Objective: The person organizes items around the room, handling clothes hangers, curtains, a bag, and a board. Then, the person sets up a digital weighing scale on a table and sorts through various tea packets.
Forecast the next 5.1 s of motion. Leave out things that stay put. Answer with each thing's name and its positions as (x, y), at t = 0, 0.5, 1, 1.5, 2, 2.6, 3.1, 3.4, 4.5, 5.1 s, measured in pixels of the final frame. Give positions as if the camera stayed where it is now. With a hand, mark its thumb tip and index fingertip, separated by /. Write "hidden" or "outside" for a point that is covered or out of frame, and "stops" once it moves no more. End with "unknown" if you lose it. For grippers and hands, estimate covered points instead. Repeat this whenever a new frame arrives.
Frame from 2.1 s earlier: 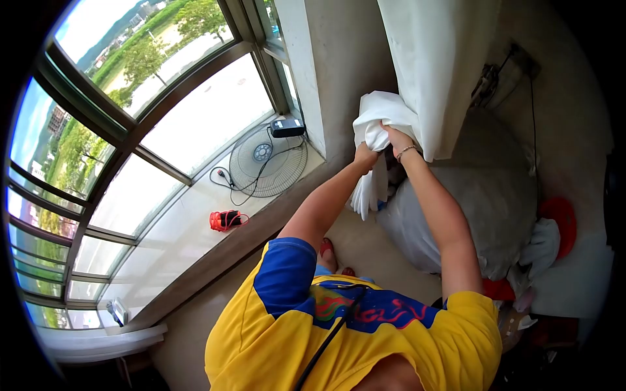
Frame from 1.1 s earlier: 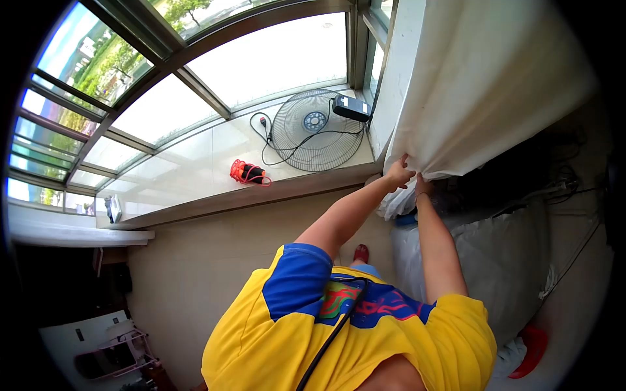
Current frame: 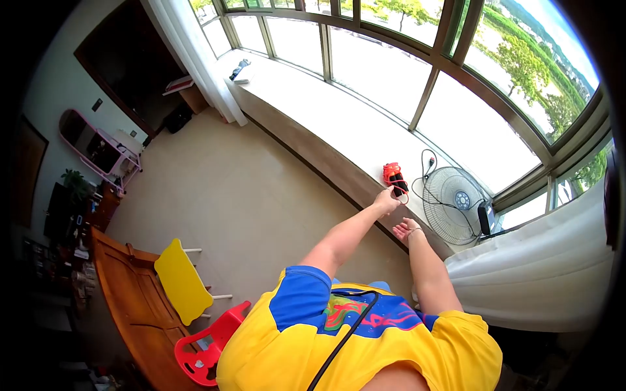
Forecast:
white curtain: (196, 59) (196, 59) (196, 59) (196, 59) (196, 59) (184, 35) (182, 33) (179, 34) stops
left hand: (400, 203)/(393, 186) (299, 159)/(288, 151) (250, 111)/(241, 109) (218, 80)/(211, 84) (191, 40)/(179, 42) (183, 29)/(174, 30) (174, 29)/(167, 28) (172, 28)/(165, 28) (168, 24)/(162, 22) (165, 32)/(162, 27)
right hand: (404, 218)/(400, 224) (311, 168)/(312, 174) (266, 120)/(268, 123) (218, 79)/(221, 81) (194, 47)/(206, 37) (182, 36)/(191, 28) (174, 34)/(182, 27) (173, 31)/(176, 29) (160, 21)/(161, 13) (163, 22)/(162, 15)

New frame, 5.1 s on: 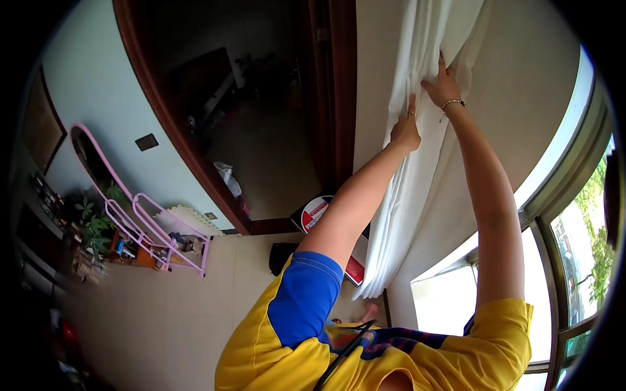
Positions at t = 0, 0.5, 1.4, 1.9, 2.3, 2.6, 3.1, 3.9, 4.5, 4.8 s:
white curtain: (416, 132) (422, 193) (437, 236) (453, 295) stops
black bag: (284, 257) (284, 257) (284, 257) (284, 257) (284, 257) (284, 257) (284, 257) (291, 261) (253, 258) (231, 253)
left hand: (410, 137)/(410, 97) (425, 211)/(410, 176) (293, 357)/(285, 335) (261, 310)/(258, 297) (255, 277)/(254, 267) (251, 274)/(252, 265) (264, 263)/(263, 258) (271, 253)/(270, 254) (231, 250)/(230, 252) (209, 246)/(207, 246)
right hand: (423, 83)/(439, 50) (427, 178)/(465, 150) (309, 319)/(312, 309) (279, 296)/(283, 286) (278, 275)/(283, 268) (276, 272)/(284, 266) (292, 264)/(297, 263) (310, 259)/(315, 261) (267, 253)/(271, 255) (242, 248)/(246, 250)

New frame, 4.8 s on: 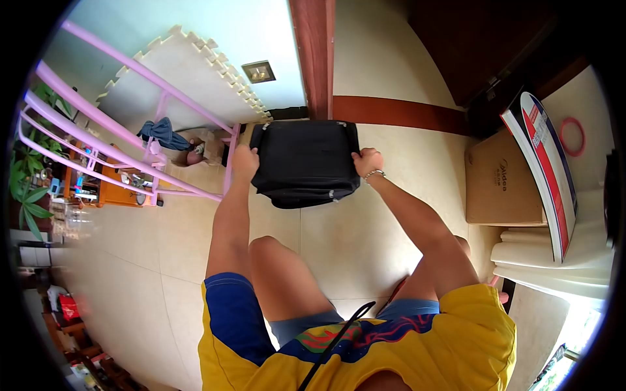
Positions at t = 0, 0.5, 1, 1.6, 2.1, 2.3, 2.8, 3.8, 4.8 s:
black bag: (305, 161) (275, 155) (277, 153) (307, 151) stops
stack of red, white and blue sign boards: (545, 168) (545, 168) (545, 168) (545, 168) (545, 168) (545, 168) (549, 170) (522, 183) hidden
left hand: (255, 149)/(248, 150) (229, 146)/(224, 148) (260, 136)/(250, 123) (511, 137)/(518, 108) (595, 218)/(595, 184) (603, 224)/(603, 196) (588, 176)/(582, 154) (545, 177)/(533, 184) unknown
right hand: (352, 153)/(360, 158) (315, 146)/(324, 149) (318, 139)/(332, 136) (498, 134)/(515, 128) (596, 210)/(598, 211) (601, 219)/(601, 219) (594, 178)/(594, 178) (565, 161)/(557, 162) unknown

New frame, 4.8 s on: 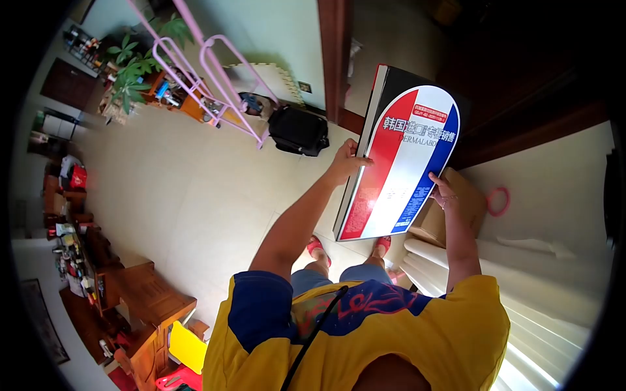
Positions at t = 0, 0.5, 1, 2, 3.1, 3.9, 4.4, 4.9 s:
stack of red, white and blue sign boards: (403, 159) (323, 123) (300, 99) (296, 96) (304, 88) (301, 84) stops
left hand: (371, 163)/(361, 150) (246, 148)/(243, 125) (253, 94)/(253, 86) (260, 80)/(261, 80) (273, 70)/(271, 68) (274, 104)/(272, 102) (269, 133)/(272, 131) (208, 185)/(209, 179)
right hand: (430, 172)/(427, 172) (337, 158)/(345, 147) (316, 98)/(323, 95) (304, 92)/(311, 90) (316, 93)/(324, 92) (311, 105)/(320, 105) (311, 122)/(317, 123) (260, 144)/(267, 142)

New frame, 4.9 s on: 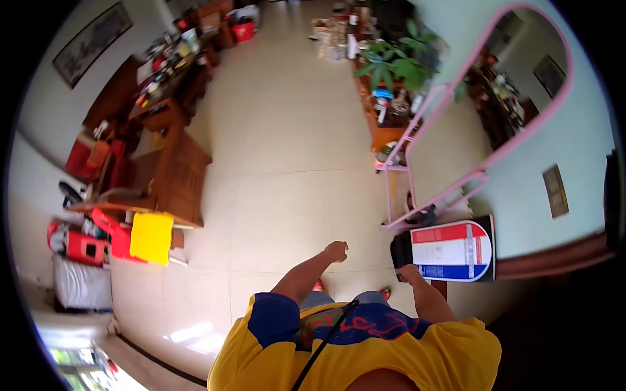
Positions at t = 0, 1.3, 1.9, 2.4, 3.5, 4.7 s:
left hand: (341, 255)/(345, 248) (177, 105)/(173, 103) (191, 51)/(189, 48) (211, 27)/(208, 26) unknown
right hand: (394, 271)/(398, 275) (196, 95)/(199, 91) (208, 48)/(213, 44) (220, 22)/(224, 20) outside outside

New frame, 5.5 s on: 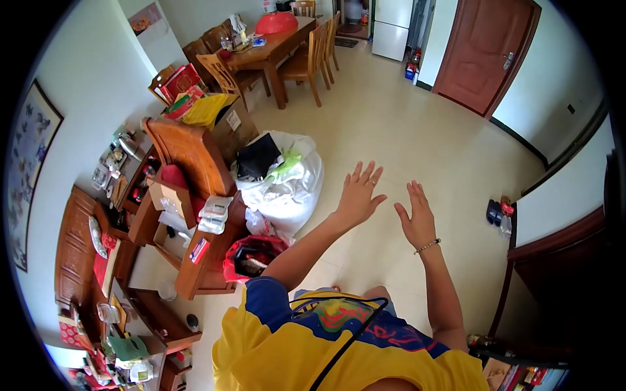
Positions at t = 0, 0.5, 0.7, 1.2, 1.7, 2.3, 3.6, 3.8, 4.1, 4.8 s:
blue and white tissue pack: (258, 42) (258, 42) (258, 42) (258, 42) (258, 42) (258, 42) (264, 35) (265, 29) (255, 26) (252, 26)
left hand: (383, 196)/(379, 168) (380, 94)/(370, 78) (362, 79)/(351, 66) (331, 42)/(322, 35) (301, 31)/(294, 26) (271, 30)/(265, 27) (263, 36)/(262, 35) (265, 30)/(265, 29) (257, 28)/(256, 27) (249, 33)/(249, 34)
right hand: (398, 205)/(411, 185) (395, 90)/(395, 80) (375, 73)/(374, 64) (337, 38)/(336, 32) (304, 32)/(301, 27) (272, 32)/(270, 30) (267, 34)/(267, 34) (269, 30)/(268, 29) (258, 27)/(258, 27) (256, 33)/(255, 31)

